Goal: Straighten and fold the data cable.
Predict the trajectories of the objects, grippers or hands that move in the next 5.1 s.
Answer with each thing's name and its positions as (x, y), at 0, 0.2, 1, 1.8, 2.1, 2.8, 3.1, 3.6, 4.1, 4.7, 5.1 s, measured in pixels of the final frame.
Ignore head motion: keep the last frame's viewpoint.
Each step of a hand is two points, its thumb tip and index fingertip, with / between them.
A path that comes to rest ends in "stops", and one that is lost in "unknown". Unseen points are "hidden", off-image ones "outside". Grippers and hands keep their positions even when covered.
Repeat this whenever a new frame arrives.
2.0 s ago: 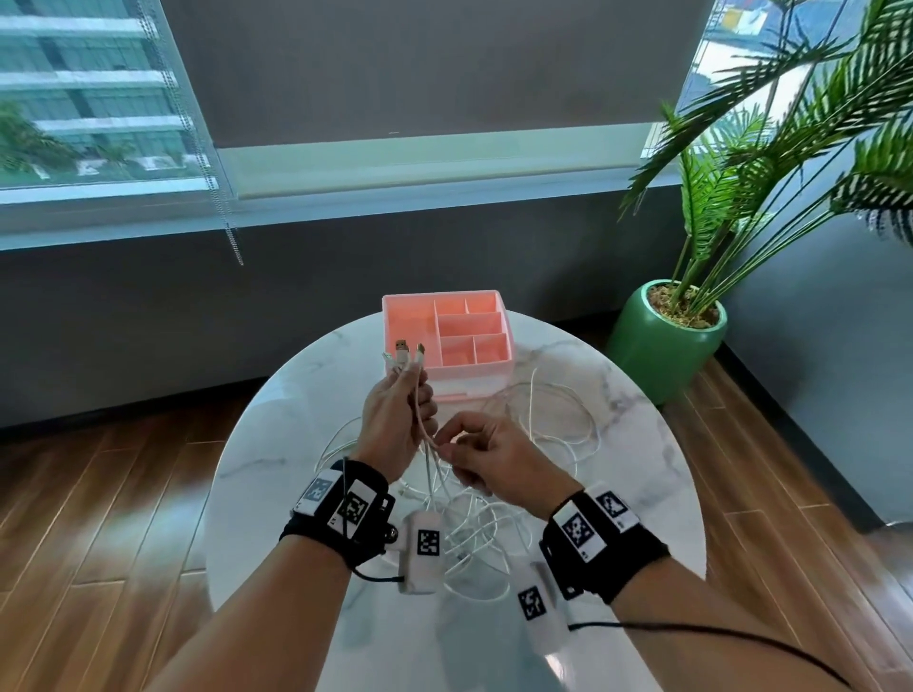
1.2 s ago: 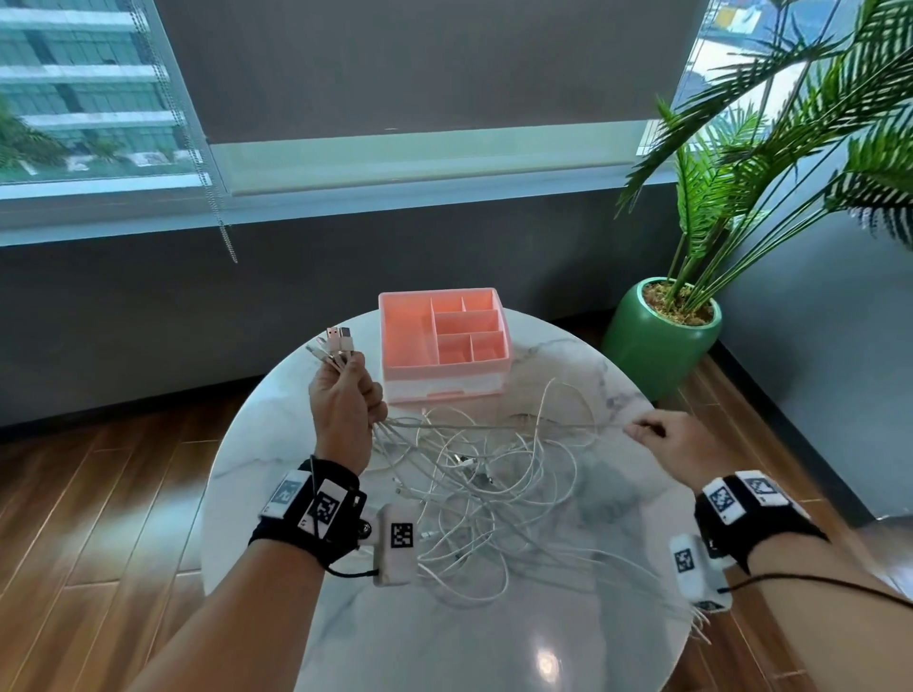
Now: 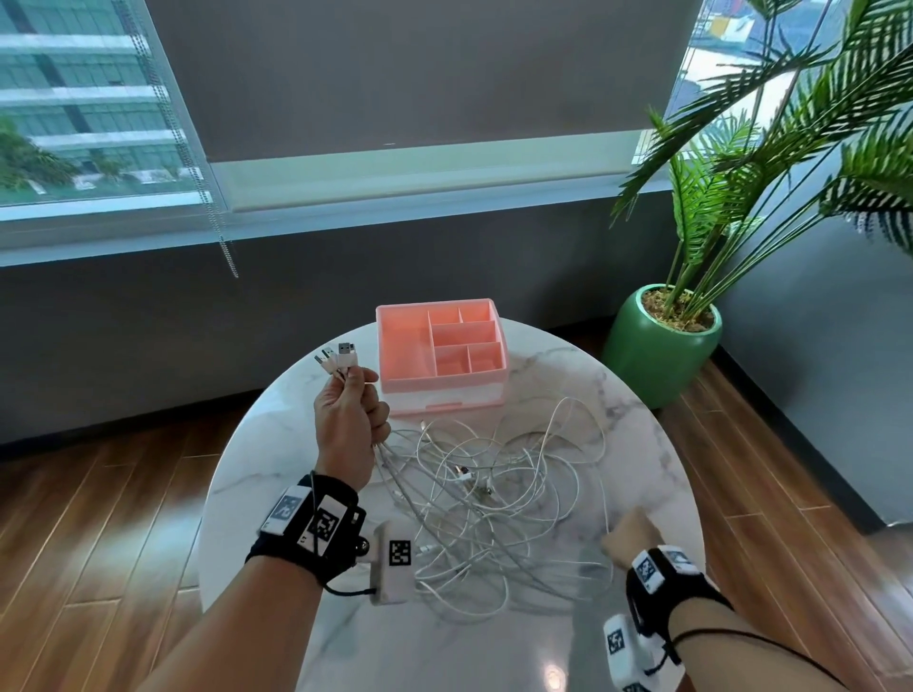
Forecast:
bunch of white data cables: (456, 514) (459, 513) (448, 495) (462, 494) (466, 495) (458, 491) (456, 487) (450, 459) (481, 474) (454, 546) (440, 544)
left hand: (354, 370)/(369, 383) (360, 370)/(376, 383) (453, 392)/(434, 411) (449, 408)/(434, 420) (455, 404)/(445, 416) (363, 357)/(376, 388) (406, 328)/(420, 363) (367, 367)/(368, 383) (360, 364)/(377, 402) (374, 411)/(365, 446) (348, 410)/(346, 445)
right hand: (610, 542)/(612, 544) (602, 446)/(596, 447) (479, 392)/(450, 375) (522, 361)/(510, 356) (548, 317)/(542, 287) (702, 363)/(719, 358) (419, 440)/(418, 438) (461, 469)/(492, 502) (562, 512)/(603, 545) (528, 544)/(542, 562) (526, 578)/(522, 580)

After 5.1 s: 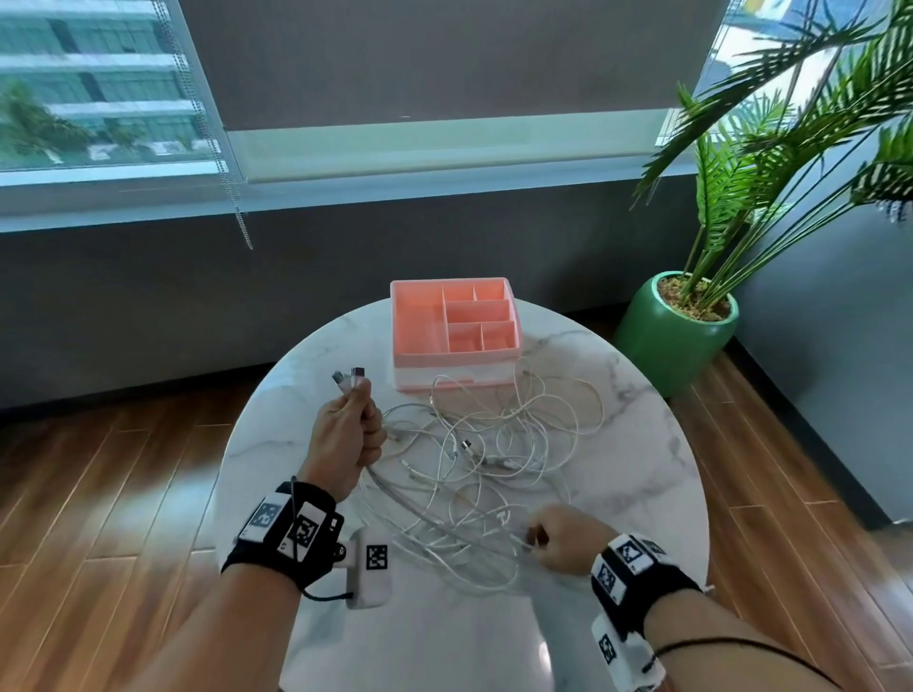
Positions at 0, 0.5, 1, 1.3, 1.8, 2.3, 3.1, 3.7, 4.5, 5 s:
bunch of white data cables: (449, 514) (478, 478) (462, 465) (462, 472) (458, 466) (475, 465) (459, 478) (453, 464) (469, 490) (484, 495)
left hand: (362, 380)/(361, 413) (397, 351)/(396, 380) (418, 357)/(450, 367) (419, 355)/(444, 374) (335, 330)/(350, 349) (360, 327)/(365, 359) (450, 353)/(446, 370) (366, 321)/(368, 327) (377, 356)/(373, 363) (387, 335)/(408, 351)
right hand: (531, 551)/(527, 553) (598, 221)/(575, 228) (435, 364)/(427, 371) (439, 372)/(428, 370) (520, 453)/(531, 469) (545, 268)/(544, 270) (440, 369)/(436, 342) (529, 404)/(522, 423) (656, 299)/(638, 310) (669, 427)/(665, 425)

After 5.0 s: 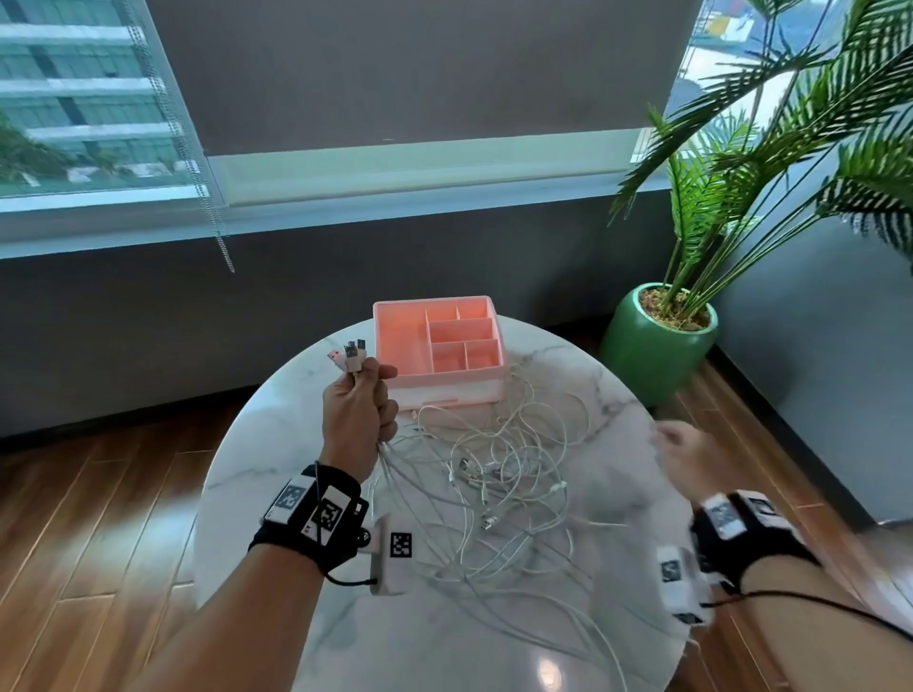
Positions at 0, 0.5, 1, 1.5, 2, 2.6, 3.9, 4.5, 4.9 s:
bunch of white data cables: (471, 521) (442, 456) (506, 480) (488, 497) (481, 469) (477, 498) (460, 506) (454, 507) (459, 490)
left hand: (369, 360)/(390, 376) (328, 345)/(340, 373) (370, 402)/(375, 425) (344, 389)/(356, 413) (381, 377)/(391, 401) (341, 392)/(355, 409) (363, 393)/(368, 418) (401, 387)/(425, 402) (349, 370)/(364, 382)
right hand: (653, 442)/(649, 440) (442, 471)/(467, 498) (645, 471)/(663, 502) (610, 524)/(630, 535) (398, 471)/(413, 473) (558, 537)/(588, 570) (533, 373)/(516, 390) (451, 452)/(434, 461) (513, 480)/(502, 493)

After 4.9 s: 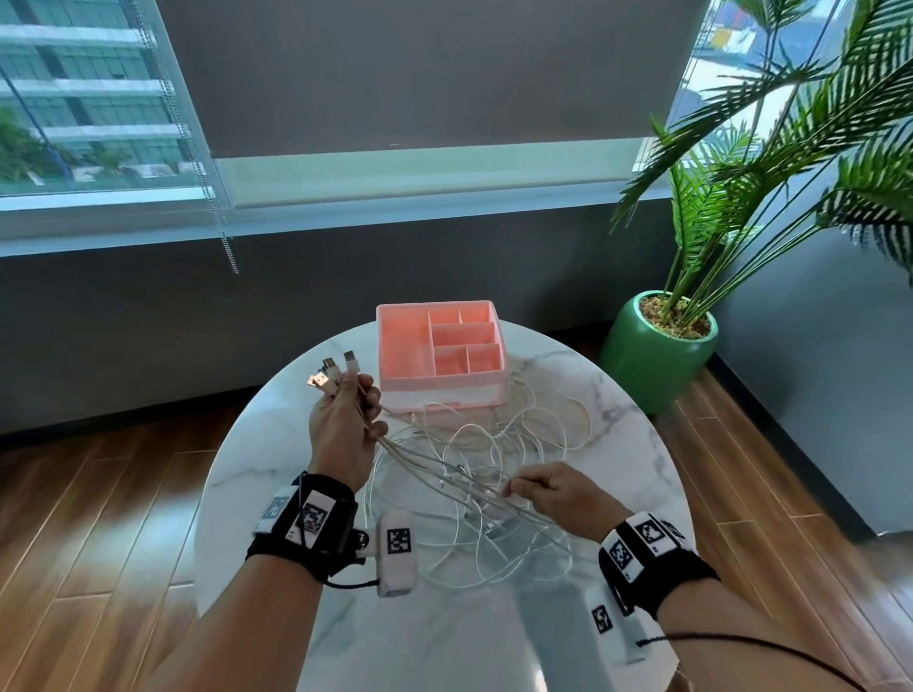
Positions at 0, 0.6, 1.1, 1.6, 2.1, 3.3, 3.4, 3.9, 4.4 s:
bunch of white data cables: (459, 492) (470, 491) (464, 497) (458, 498) (454, 498) (472, 509) (471, 509) (485, 523) (450, 502)
left hand: (353, 371)/(367, 383) (347, 359)/(358, 376) (434, 369)/(434, 391) (445, 391)/(440, 400) (429, 372)/(417, 382) (379, 376)/(395, 392) (375, 375)/(396, 393) (412, 381)/(413, 415) (422, 416)/(434, 418)
right hand: (513, 483)/(503, 496) (602, 436)/(592, 458) (474, 320)/(456, 343) (456, 344)/(441, 361) (447, 464)/(442, 464) (693, 158)/(678, 172) (672, 255)/(666, 266) (599, 420)/(587, 416) (408, 387)/(402, 385)

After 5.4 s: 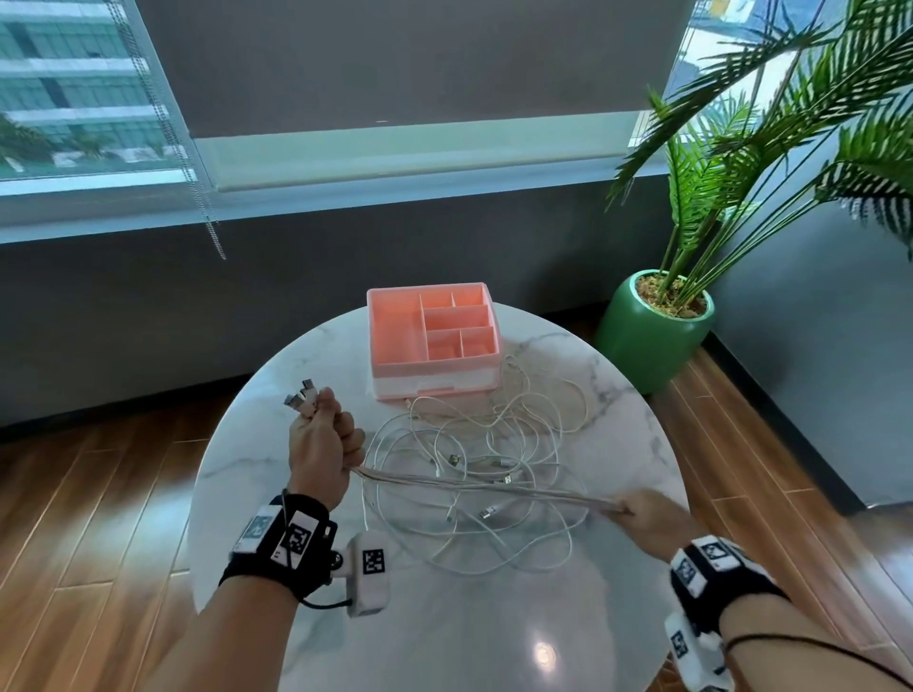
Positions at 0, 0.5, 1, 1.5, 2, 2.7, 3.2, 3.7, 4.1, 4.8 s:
bunch of white data cables: (478, 487) (470, 519) (440, 518) (430, 517) (451, 517) (441, 492) (441, 481) (466, 502) (463, 498) (437, 506)
left hand: (328, 392)/(328, 417) (346, 391)/(338, 424) (338, 401)/(330, 434) (332, 402)/(326, 436) (340, 390)/(331, 426) (381, 365)/(384, 399) (322, 358)/(338, 394) (341, 352)/(352, 391) (371, 360)/(362, 400) (425, 405)/(410, 414)
right hand: (586, 504)/(621, 527) (575, 574)/(609, 569) (501, 485)/(496, 481) (494, 499)/(497, 497) (494, 362)/(499, 368) (402, 417)/(408, 416) (495, 459)/(486, 467) (552, 268)/(543, 289) (477, 297)/(467, 283) (490, 363)/(465, 390)

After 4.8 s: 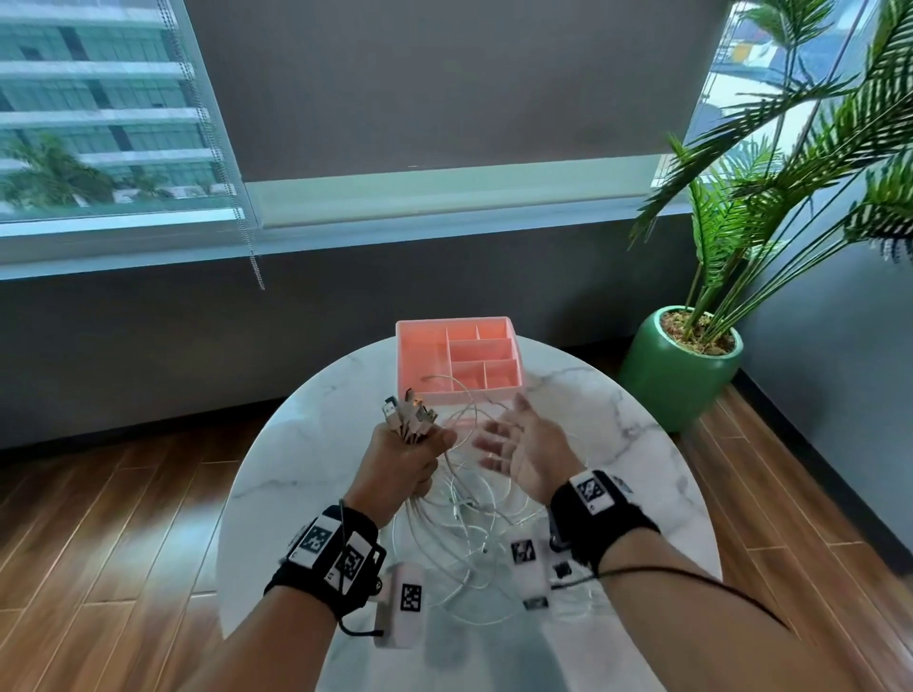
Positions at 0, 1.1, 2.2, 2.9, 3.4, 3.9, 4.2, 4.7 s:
bunch of white data cables: (459, 535) (486, 540) (518, 474) (466, 515) (414, 514) (424, 499) (416, 493) (430, 458)
left hand: (450, 434)/(436, 442) (384, 408)/(388, 434) (406, 398)/(394, 430) (396, 409)/(396, 443) (329, 412)/(382, 440) (368, 407)/(378, 435) (372, 414)/(380, 434) (406, 413)/(441, 431)
right hand: (514, 395)/(488, 421) (716, 429)/(722, 448) (627, 463)/(644, 489) (466, 539)/(471, 499) (407, 520)/(438, 539) (413, 509)/(439, 524) (409, 493)/(428, 519) (422, 459)/(433, 487)

